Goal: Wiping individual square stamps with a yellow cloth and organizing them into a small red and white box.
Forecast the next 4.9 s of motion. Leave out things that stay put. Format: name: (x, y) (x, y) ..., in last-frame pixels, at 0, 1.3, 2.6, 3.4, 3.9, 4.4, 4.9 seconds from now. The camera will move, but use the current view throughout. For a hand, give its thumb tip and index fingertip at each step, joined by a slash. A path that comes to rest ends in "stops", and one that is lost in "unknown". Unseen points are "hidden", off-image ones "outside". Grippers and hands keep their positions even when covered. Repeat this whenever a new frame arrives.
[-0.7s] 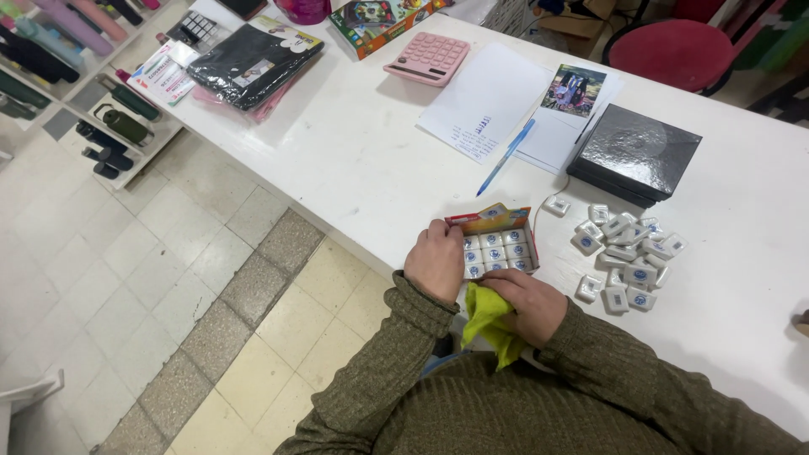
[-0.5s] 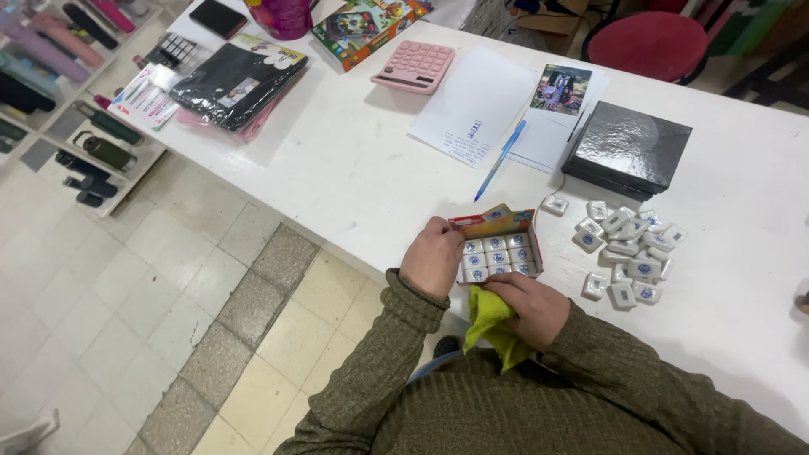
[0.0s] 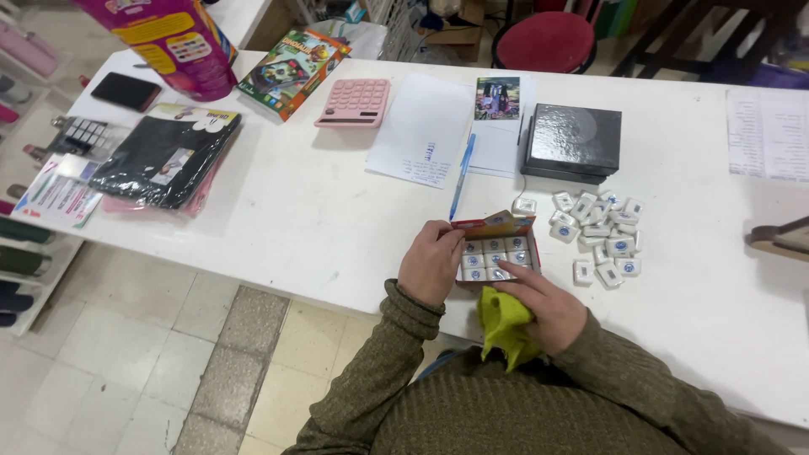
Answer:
yellow cloth: (504, 325) (473, 378) (453, 345) (457, 353) (455, 359) (458, 361) (458, 344)
white square stamp: hidden (440, 335) (412, 362) (416, 365) (408, 368) (418, 353) (411, 350)
red and white stamp box: (496, 252) (481, 259) stops
left hand: (462, 238)/(461, 233) (433, 342)/(433, 327) (419, 376)/(416, 368) (434, 378)/(428, 379) (424, 382)/(415, 372) (405, 373)/(404, 364) (404, 375)/(401, 361)
right hand: (516, 314)/(493, 284) (467, 360)/(449, 349) (439, 352)/(426, 343) (447, 362)/(437, 352) (444, 360)/(423, 350) (457, 366)/(426, 348) (446, 352)/(435, 345)

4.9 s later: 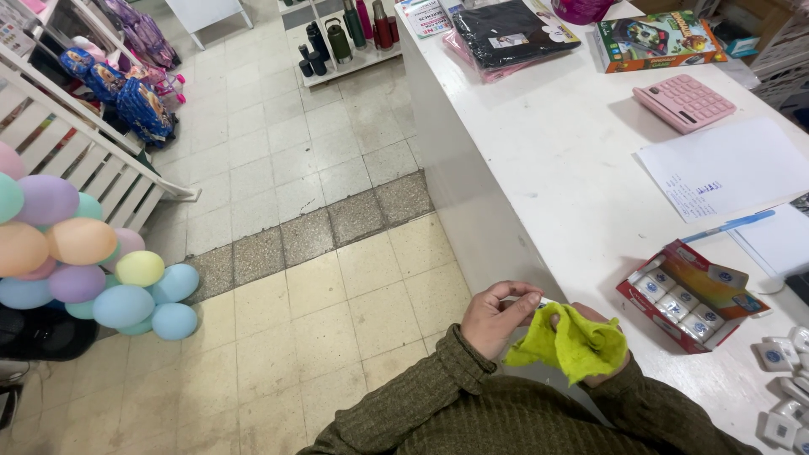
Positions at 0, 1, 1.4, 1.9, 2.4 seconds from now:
yellow cloth: (569, 344) (603, 339) (614, 348) (626, 393) (633, 364)
white square stamp: (541, 302) (573, 289) (600, 284) (642, 275) (638, 308)
left hand: (534, 301)/(537, 293) (574, 295)/(570, 265) (599, 316)/(627, 303) (635, 284)/(648, 276) (634, 295)/(641, 280)
right hand: (553, 338)/(550, 326) (585, 316)/(591, 309) (592, 335)/(594, 324) (619, 379)/(636, 361) (633, 355)/(662, 330)

